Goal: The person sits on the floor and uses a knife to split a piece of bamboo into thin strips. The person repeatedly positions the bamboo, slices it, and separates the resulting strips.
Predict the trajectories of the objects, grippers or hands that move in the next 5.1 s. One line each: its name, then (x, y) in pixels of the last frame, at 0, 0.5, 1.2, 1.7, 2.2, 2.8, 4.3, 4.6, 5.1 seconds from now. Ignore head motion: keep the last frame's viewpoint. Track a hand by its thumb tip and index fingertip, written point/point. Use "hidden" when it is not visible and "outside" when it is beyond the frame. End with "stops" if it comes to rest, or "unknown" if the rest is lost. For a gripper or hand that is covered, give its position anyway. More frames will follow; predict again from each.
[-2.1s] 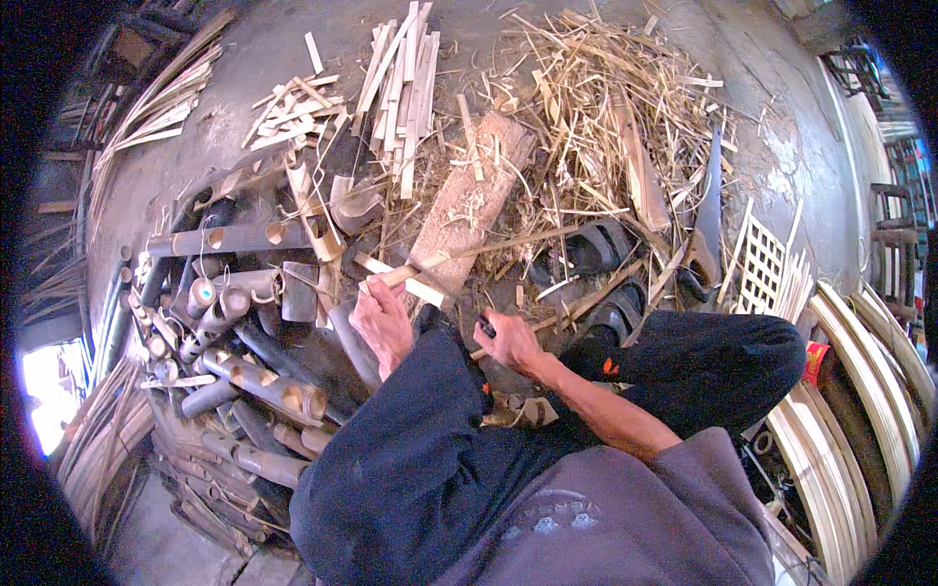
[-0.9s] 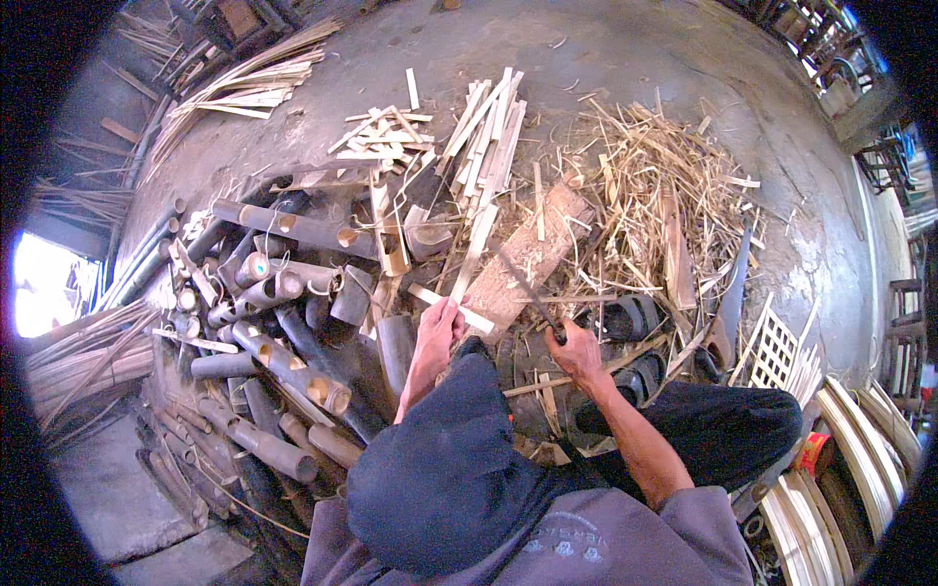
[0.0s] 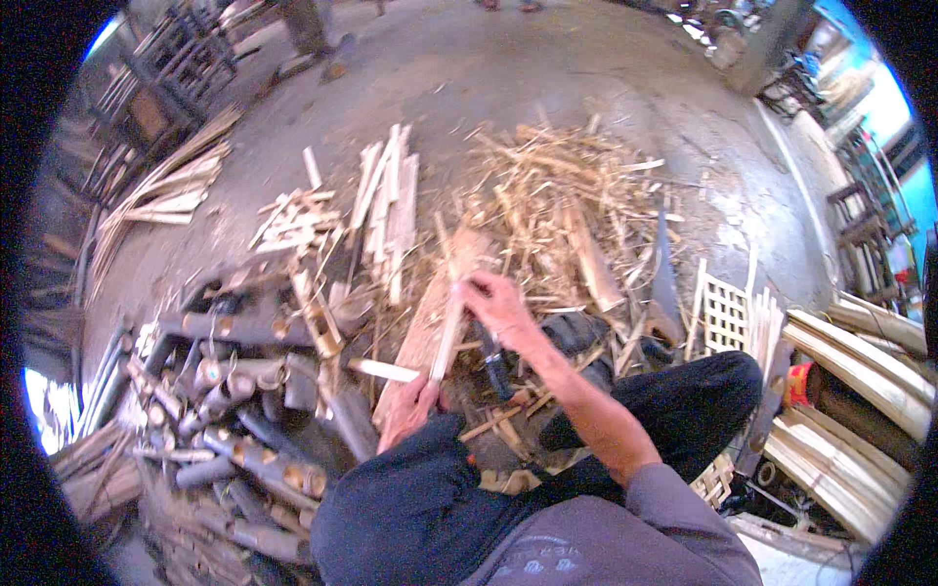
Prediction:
long knife with black handle: (491, 356) (491, 356) (491, 356) (491, 356) (491, 356) (491, 322) (461, 290) (461, 290) (486, 318)
short flat bamboo strip: (447, 334) (458, 330) (462, 320) (438, 312) (372, 327) (411, 323) (440, 313) (460, 321) (407, 321)
left hand: (435, 384)/(436, 377) (448, 370)/(455, 377) (445, 359)/(441, 360) (432, 355)/(441, 363) (380, 359)/(393, 366) (423, 364)/(431, 367) (435, 355)/(436, 363) (449, 360)/(445, 366) (416, 344)/(421, 341)
right hand: (455, 292)/(454, 294) (489, 275)/(501, 235) (469, 298)/(467, 308) (479, 300)/(468, 317) (565, 291)/(554, 298) (494, 376)/(514, 338) (452, 308)/(449, 316) (510, 262)/(500, 267) (503, 377)/(502, 339)

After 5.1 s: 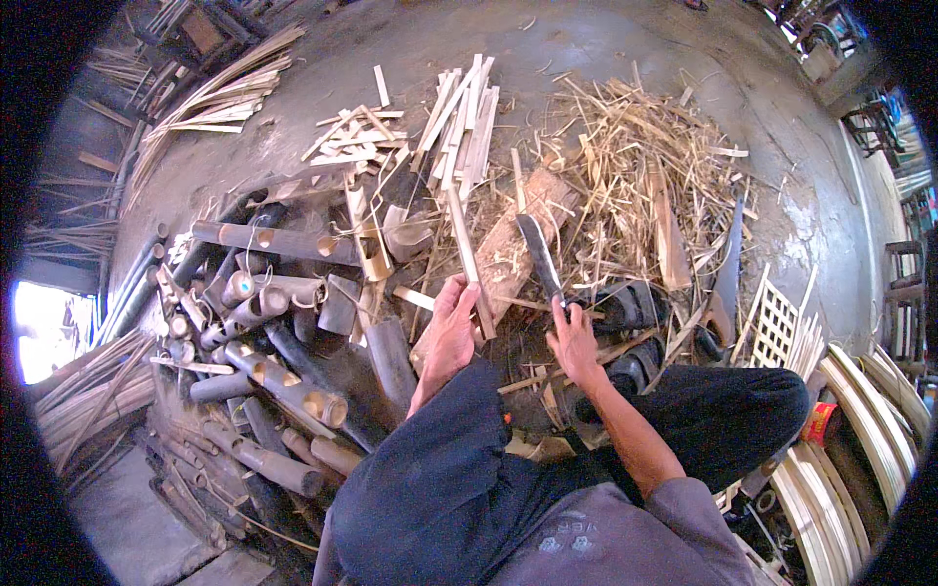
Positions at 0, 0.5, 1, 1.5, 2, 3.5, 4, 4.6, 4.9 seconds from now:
long knife with black handle: (545, 271) (508, 271) (507, 254) (513, 259) (500, 288) (489, 311) (501, 312) (508, 330) (511, 329)
short flat bamboo strip: (467, 261) (458, 278) (473, 289) (448, 246) (426, 281) (445, 310) (482, 309) (487, 299) (371, 126)
left hand: (473, 287)/(479, 285) (450, 282)/(461, 270) (458, 304)/(478, 295) (475, 279)/(472, 267) (398, 277)/(397, 275) (414, 290)/(418, 280) (468, 295)/(472, 275) (466, 281)/(471, 269) (337, 153)/(341, 160)
right hand: (551, 336)/(558, 297) (543, 314)/(554, 295) (544, 292)/(558, 280) (499, 296)/(500, 296) (516, 325)/(530, 322) (491, 340)/(491, 343) (502, 327)/(511, 354) (519, 319)/(524, 335) (557, 316)/(554, 316)

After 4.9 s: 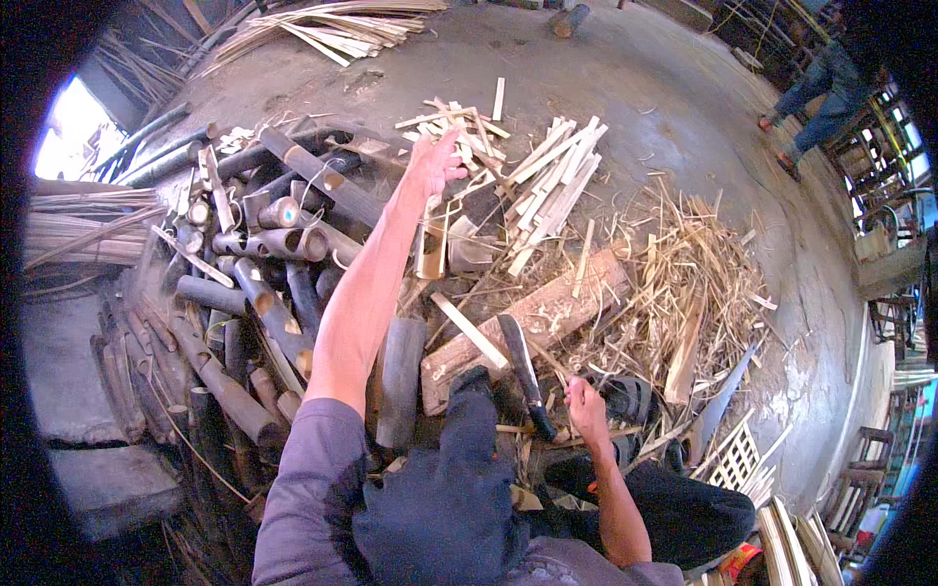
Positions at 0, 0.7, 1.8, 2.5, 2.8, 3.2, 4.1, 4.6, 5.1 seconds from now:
long knife with black handle: (525, 375) (518, 371) (522, 369) (541, 385) (509, 364) (471, 371) (510, 367) (532, 374) (528, 365)
short pale bamboo slat: (469, 330) (469, 328) (518, 334) (517, 306) (502, 367) (525, 346) (543, 344) (561, 351) (554, 351)
left hand: (455, 143)/(451, 149) (460, 311)/(438, 301) (448, 327)/(452, 325) (488, 320)/(493, 318) (459, 343)/(468, 367) (442, 335)/(449, 343) (457, 324)/(463, 336) (477, 340)/(477, 341) (469, 328)/(474, 341)
right hand: (571, 382)/(566, 381) (528, 423)/(545, 387) (509, 391)/(510, 396) (540, 399)/(540, 409) (521, 394)/(528, 401) (499, 402)/(500, 404) (525, 396)/(525, 404) (532, 396)/(531, 403) (521, 391)/(517, 395)

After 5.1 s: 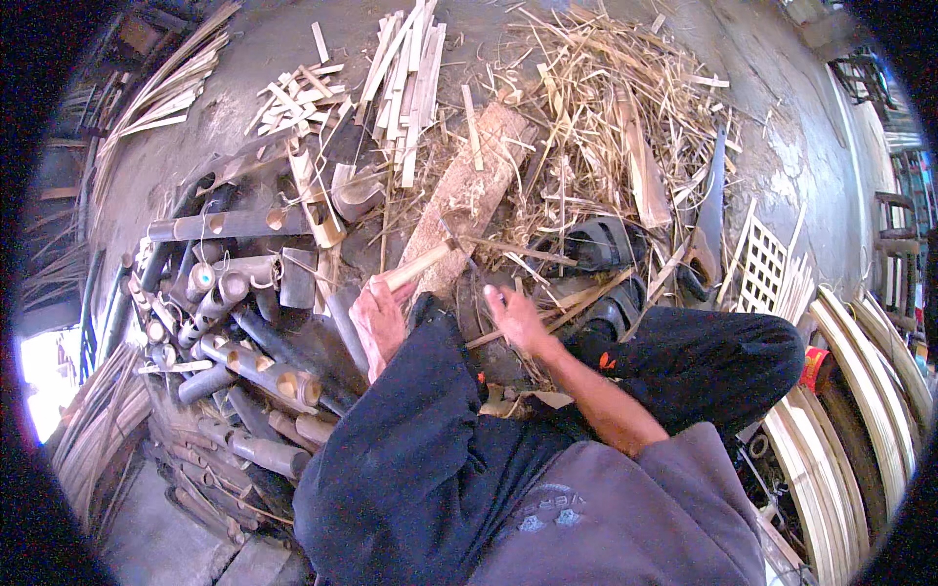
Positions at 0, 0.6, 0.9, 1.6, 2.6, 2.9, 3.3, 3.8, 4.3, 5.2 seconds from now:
long knife with black handle: (472, 267) (472, 271) (453, 287) (467, 232) (569, 175) (523, 232) (507, 237) (419, 195) (456, 188) (456, 215)
short pale bamboo slat: (413, 268) (412, 269) (401, 276) (419, 244) (403, 237) (403, 239) (404, 237) (435, 262) (406, 244) (416, 240)
left hand: (378, 273)/(395, 280) (368, 273)/(381, 268) (368, 273)/(378, 267) (339, 289)/(365, 271) (379, 220)/(391, 212) (379, 228)/(392, 228) (381, 226)/(393, 227) (456, 283)/(432, 250) (397, 235)/(398, 222) (412, 242)/(410, 223)
right hand: (475, 298)/(481, 301) (484, 299)/(494, 306) (473, 307)/(482, 311) (496, 274)/(492, 288) (572, 226)/(564, 219) (535, 279)/(532, 276) (511, 295)/(524, 268) (461, 268)/(472, 217) (473, 278)/(484, 215) (473, 289)/(471, 238)

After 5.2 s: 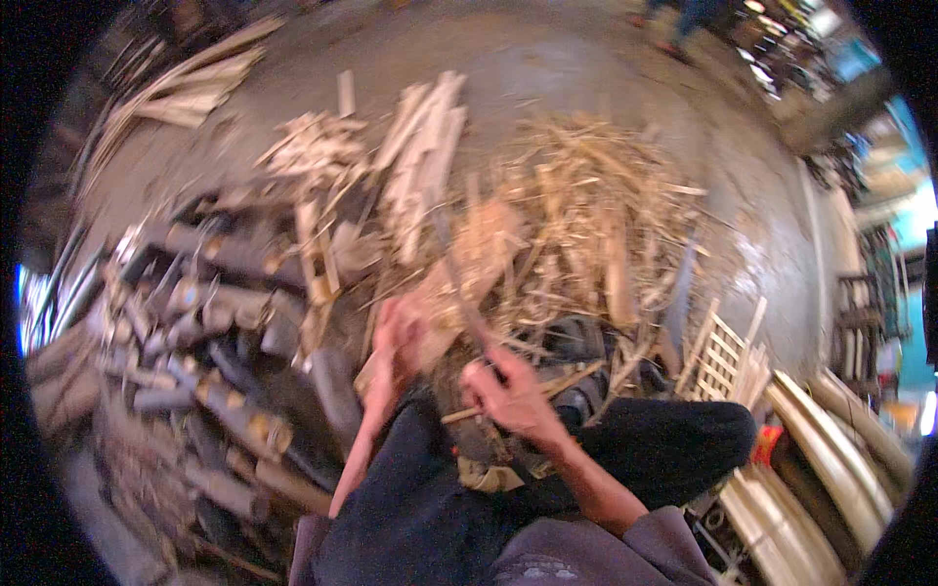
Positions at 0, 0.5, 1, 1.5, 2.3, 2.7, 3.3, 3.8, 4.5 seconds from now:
long knife with black handle: (463, 300) (446, 306) (443, 308) (440, 305) (442, 300) (438, 299) (435, 294) (429, 285) (456, 301)
short pale bamboo slat: (415, 315) (442, 328) (446, 329) (445, 328) (448, 324) (449, 323) (445, 325) (440, 320) (459, 330)
left hand: (412, 317)/(411, 298) (450, 341)/(446, 324) (453, 342)/(452, 324) (453, 341)/(450, 322) (454, 336)/(452, 317) (454, 337)/(452, 318) (449, 333)/(447, 317) (446, 334)/(442, 314) (459, 343)/(456, 326)
right hand: (471, 369)/(472, 323) (474, 344)/(462, 372) (472, 346)/(467, 387) (469, 347)/(465, 386) (466, 351)/(459, 328) (462, 351)/(458, 326) (459, 355)/(455, 327) (455, 356)/(451, 323) (473, 359)/(469, 330)

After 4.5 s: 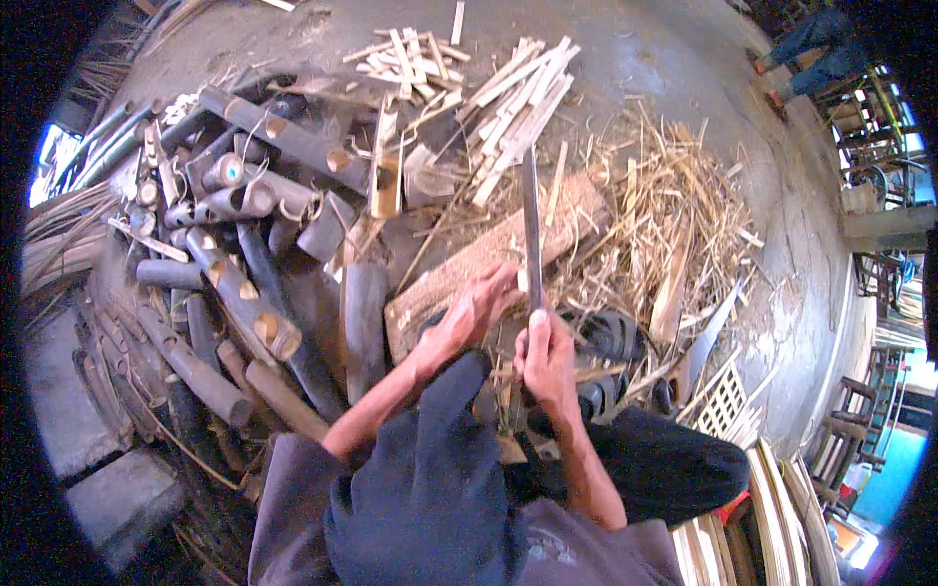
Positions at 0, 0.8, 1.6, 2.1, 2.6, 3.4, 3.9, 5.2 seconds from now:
long knife with black handle: (533, 252) (495, 227) (522, 242) (518, 238) (513, 252) (507, 268) (498, 270) (427, 295)
short pale bamboo slat: (523, 281) (494, 267) (514, 266) (523, 262) (540, 248) (566, 258) (514, 262) (449, 272)
left hand: (518, 294)/(522, 276) (462, 289)/(459, 262) (552, 240)/(544, 231) (549, 242)/(540, 231) (568, 237)/(558, 225) (549, 256)/(540, 249) (560, 243)/(551, 238) (409, 267)/(399, 266)
right hand: (532, 316)/(534, 285) (509, 310)/(510, 281) (521, 283)/(519, 267) (513, 284)/(517, 267) (507, 290)/(501, 279) (503, 303)/(510, 298) (505, 302)/(511, 303) (460, 346)/(466, 329)

